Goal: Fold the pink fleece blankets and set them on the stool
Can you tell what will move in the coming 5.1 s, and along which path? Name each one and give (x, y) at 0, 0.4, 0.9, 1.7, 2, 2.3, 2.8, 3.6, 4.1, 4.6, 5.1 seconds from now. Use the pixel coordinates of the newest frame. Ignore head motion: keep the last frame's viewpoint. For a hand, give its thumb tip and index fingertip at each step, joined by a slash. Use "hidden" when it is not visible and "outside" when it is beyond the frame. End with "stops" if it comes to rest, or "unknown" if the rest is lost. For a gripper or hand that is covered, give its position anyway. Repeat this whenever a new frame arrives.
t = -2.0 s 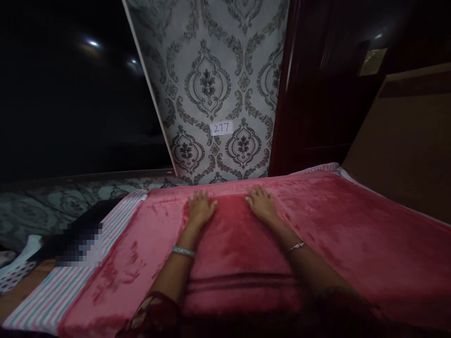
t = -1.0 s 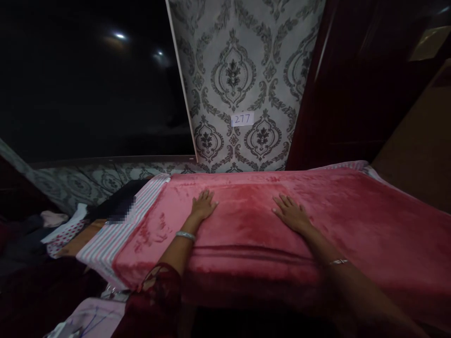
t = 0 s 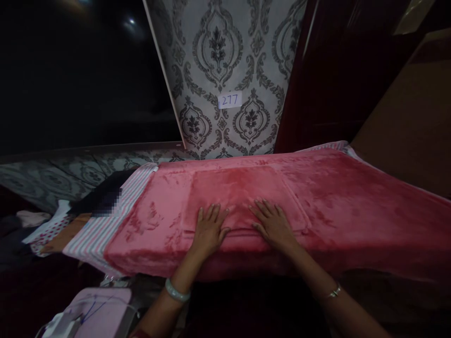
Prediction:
left hand: (226, 227)/(228, 210) (189, 233)/(189, 220) (187, 222)/(183, 230) (228, 211)/(224, 197) (234, 219)/(231, 203) (235, 218)/(230, 203) (225, 188)/(229, 183) (225, 183)/(222, 174) (266, 219)/(268, 201) (263, 220)/(267, 203) (253, 213)/(252, 200)
right hand: (253, 222)/(249, 207) (292, 228)/(287, 213) (298, 216)/(298, 211) (246, 205)/(242, 193) (244, 213)/(238, 201) (240, 198)/(235, 191) (224, 210)/(218, 196) (230, 235)/(222, 216) (248, 183)/(245, 173) (253, 170)/(253, 168) (232, 186)/(226, 177)

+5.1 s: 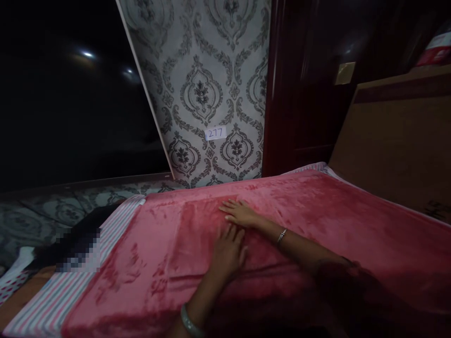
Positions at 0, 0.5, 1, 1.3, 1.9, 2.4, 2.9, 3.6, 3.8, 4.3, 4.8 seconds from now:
left hand: (248, 249)/(246, 233) (242, 256)/(241, 235) (245, 254)/(240, 234) (240, 257)/(241, 247) (214, 213)/(212, 205) (197, 216)/(192, 208) (211, 238)/(208, 222) (222, 275)/(228, 254) (222, 276)/(229, 255) (238, 285)/(238, 265) (239, 284)/(238, 264)
right hand: (225, 218)/(219, 208) (239, 199)/(241, 196) (221, 220)/(216, 209) (219, 222)/(216, 210) (217, 229)/(215, 216) (218, 228)/(216, 215) (251, 244)/(248, 228) (251, 269)/(241, 249) (254, 263)/(244, 249) (215, 226)/(209, 214) (216, 208)/(216, 203)

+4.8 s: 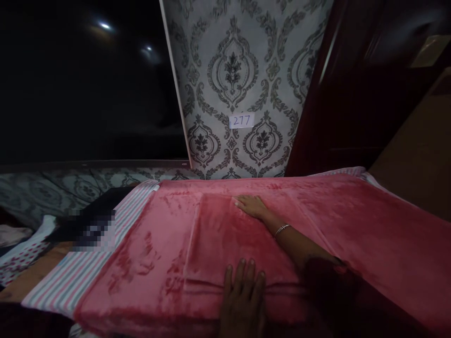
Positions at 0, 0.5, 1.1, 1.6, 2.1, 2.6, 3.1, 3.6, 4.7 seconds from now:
left hand: (264, 296)/(264, 273) (244, 288)/(242, 260) (247, 289)/(243, 261) (238, 286)/(241, 261) (281, 225)/(283, 214) (270, 201)/(268, 193) (297, 212)/(296, 202) (291, 202)/(286, 194) (263, 219)/(266, 207)
right hand: (235, 204)/(233, 198) (211, 237)/(203, 222) (204, 206)/(205, 199) (231, 233)/(225, 216) (260, 256)/(251, 233) unknown

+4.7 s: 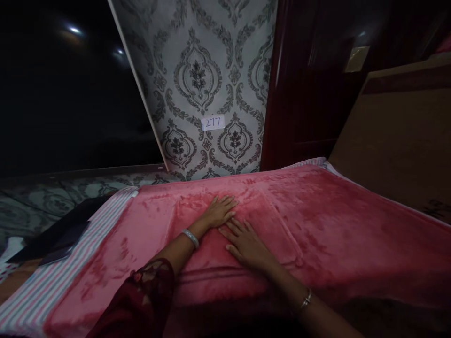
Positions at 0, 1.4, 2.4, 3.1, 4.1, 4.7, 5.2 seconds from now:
folded pink fleece blanket: (226, 230) (226, 230) (225, 230) (223, 215) (223, 229) (225, 231) (224, 233)
left hand: (235, 212)/(238, 202) (195, 270)/(198, 244) (164, 269)/(172, 251) (146, 173)/(145, 165) unknown
right hand: (226, 247)/(220, 229) (277, 249)/(270, 230) (293, 258)/(280, 235) (303, 161)/(301, 149) (269, 203)/(268, 195) (275, 207)/(273, 197) (277, 221)/(277, 203)

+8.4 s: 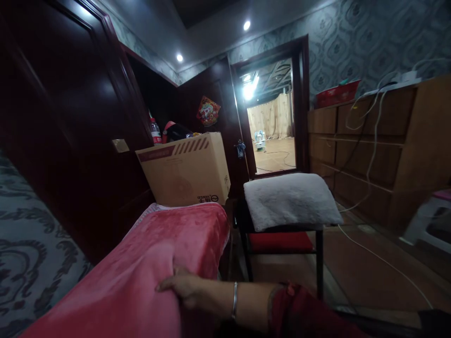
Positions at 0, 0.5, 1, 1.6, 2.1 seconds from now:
folded pink fleece blanket: (137, 296) (228, 210) (290, 191) stops
right hand: (152, 293)/(155, 272) (264, 170)/(259, 170) (309, 163)/(303, 161) (307, 163)/(305, 158) (301, 159)/(300, 151)

